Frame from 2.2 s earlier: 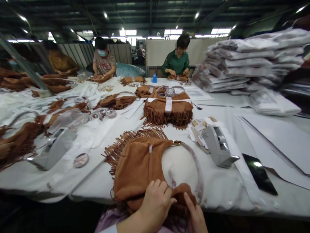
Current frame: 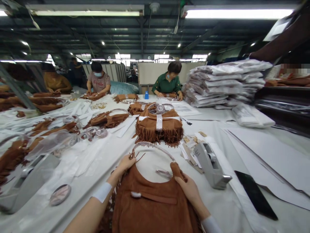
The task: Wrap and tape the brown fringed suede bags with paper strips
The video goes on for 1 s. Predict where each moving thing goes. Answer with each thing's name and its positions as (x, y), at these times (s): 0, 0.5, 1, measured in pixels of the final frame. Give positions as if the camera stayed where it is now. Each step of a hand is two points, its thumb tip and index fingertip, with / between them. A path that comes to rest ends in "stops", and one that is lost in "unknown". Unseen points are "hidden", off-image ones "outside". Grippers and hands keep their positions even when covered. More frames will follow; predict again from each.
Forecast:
brown fringed suede bag: (151, 206) (135, 213) (139, 222)
left hand: (135, 158)/(134, 159) (81, 154)/(96, 152) unknown
right hand: (177, 175)/(177, 170) (178, 171)/(179, 152) (167, 159)/(166, 160)

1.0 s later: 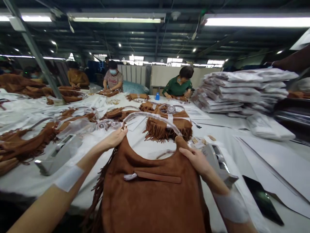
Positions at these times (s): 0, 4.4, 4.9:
right hand: (180, 148)/(178, 151) (194, 139)/(198, 141) (205, 124)/(206, 126)

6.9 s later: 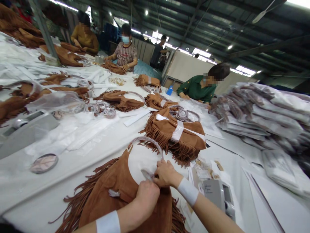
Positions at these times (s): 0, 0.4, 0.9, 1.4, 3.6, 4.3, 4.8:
brown fringed suede bag: (124, 197) (121, 196) (125, 195) (126, 193) (138, 199) (140, 205) (139, 203)
left hand: (154, 192)/(154, 190) (152, 190)/(153, 191) (155, 186)/(155, 187) (154, 187)/(156, 189) (170, 163)/(167, 165) (167, 167)/(159, 172) (167, 163)/(162, 168)
right hand: (154, 178)/(157, 177) (155, 177)/(156, 174) (157, 162)/(157, 163) (161, 160)/(160, 163) (171, 172)/(165, 168) (165, 182)/(164, 174) (167, 186)/(163, 180)

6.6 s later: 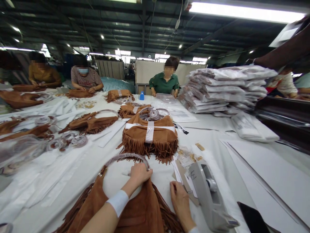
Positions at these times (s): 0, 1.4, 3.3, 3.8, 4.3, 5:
brown fringed suede bag: (127, 214) (127, 205) hidden hidden (107, 201) (120, 199)
gold-brown hang tag with string: hidden (176, 188) hidden hidden hidden (148, 163)
left hand: (150, 169)/(146, 171) (147, 163)/(144, 168) unknown
right hand: (171, 181)/(169, 185) (153, 167)/(151, 167) unknown

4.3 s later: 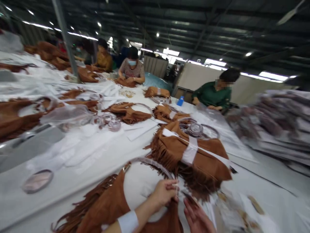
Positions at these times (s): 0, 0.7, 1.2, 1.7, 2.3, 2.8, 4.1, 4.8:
brown fringed suede bag: (124, 217) (139, 227) (139, 229) outside outside outside outside outside
gold-brown hang tag with string: hidden (178, 195) (178, 186) (214, 201) (161, 200) hidden (192, 192) (192, 192)
left hand: (184, 193)/(181, 184) (178, 194)/(184, 183) (177, 183)/(183, 174) (200, 194)/(209, 182) (161, 206)/(164, 207) (143, 179)/(146, 176) (140, 156)/(140, 156) (117, 187)/(123, 176)
right hand: (199, 209)/(192, 200) (184, 196)/(181, 192) (193, 200)/(193, 202) unknown

